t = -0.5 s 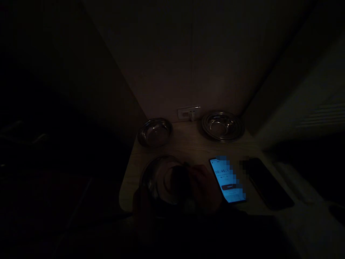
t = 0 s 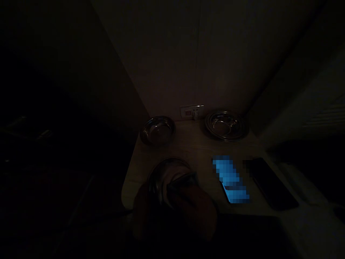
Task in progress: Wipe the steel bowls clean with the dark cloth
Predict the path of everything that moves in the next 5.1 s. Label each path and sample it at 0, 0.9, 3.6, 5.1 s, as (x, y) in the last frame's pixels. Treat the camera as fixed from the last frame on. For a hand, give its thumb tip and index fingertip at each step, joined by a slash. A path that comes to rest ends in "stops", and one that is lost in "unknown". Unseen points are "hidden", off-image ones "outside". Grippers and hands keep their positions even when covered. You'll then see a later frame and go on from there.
steel bowl: (170, 186) (170, 184) (167, 181) (167, 179)
dark cloth: (181, 187) (182, 179) (182, 181) (190, 182)
left hand: (153, 189)/(154, 183) (157, 197)/(155, 183) (146, 183)/(153, 185) (150, 185)/(151, 186)
right hand: (175, 196)/(172, 196) (178, 184)/(171, 179) (189, 183)/(182, 175) (198, 176)/(192, 165)

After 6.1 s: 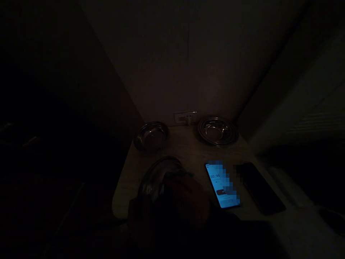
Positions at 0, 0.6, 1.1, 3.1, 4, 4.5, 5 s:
steel bowl: (162, 185) (163, 186) (164, 188) hidden hidden (166, 193) (169, 188)
dark cloth: (174, 184) (193, 183) (196, 176) (177, 173) (169, 172) (164, 173) (176, 170)
right hand: (177, 184)/(168, 175) (197, 172)/(192, 159) (210, 180)/(194, 172) (178, 193)/(170, 174) (171, 202)/(159, 182) (165, 204)/(151, 188) (180, 161)/(173, 154)

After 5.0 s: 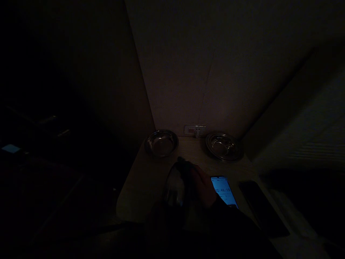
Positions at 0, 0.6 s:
dark cloth: (187, 176) (182, 182)
left hand: (163, 197)/(160, 190) (152, 190)/(153, 185)
right hand: (191, 167)/(184, 160) (184, 198)/(178, 180)

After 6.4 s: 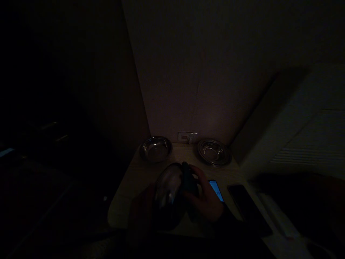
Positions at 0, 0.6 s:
dark cloth: (188, 184) (203, 191)
left hand: (159, 191)/(160, 184) (174, 209)/(175, 202)
right hand: (185, 191)/(189, 166) (209, 170)/(209, 173)

